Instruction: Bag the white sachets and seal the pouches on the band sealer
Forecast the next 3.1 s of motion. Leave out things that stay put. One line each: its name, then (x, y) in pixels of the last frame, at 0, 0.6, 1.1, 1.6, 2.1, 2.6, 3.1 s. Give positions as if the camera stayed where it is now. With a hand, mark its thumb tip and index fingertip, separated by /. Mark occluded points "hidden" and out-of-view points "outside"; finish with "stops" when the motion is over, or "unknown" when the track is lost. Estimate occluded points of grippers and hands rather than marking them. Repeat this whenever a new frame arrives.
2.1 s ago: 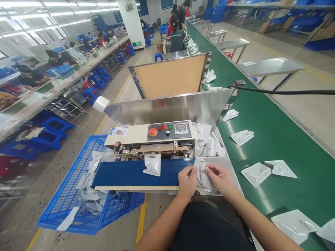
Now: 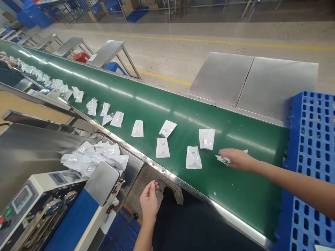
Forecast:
bunch of white pouches: (226, 159) (221, 142) (209, 172) (184, 136) (176, 161) (89, 159) (96, 159)
small bunch of white pouches: (163, 147) (163, 147) (172, 154) (157, 145) (150, 149) (57, 182) hidden
left hand: (155, 181)/(155, 181) (175, 168)/(176, 167) (172, 147)/(167, 144) (161, 139)/(162, 140) (157, 145)/(161, 143) (82, 171)/(83, 166) (74, 217)/(82, 208)
right hand: (228, 161)/(221, 160) (222, 148)/(219, 150) (205, 161)/(206, 163) (177, 143)/(180, 143) (168, 153)/(173, 150) (78, 161)/(89, 152) (97, 166)/(92, 147)

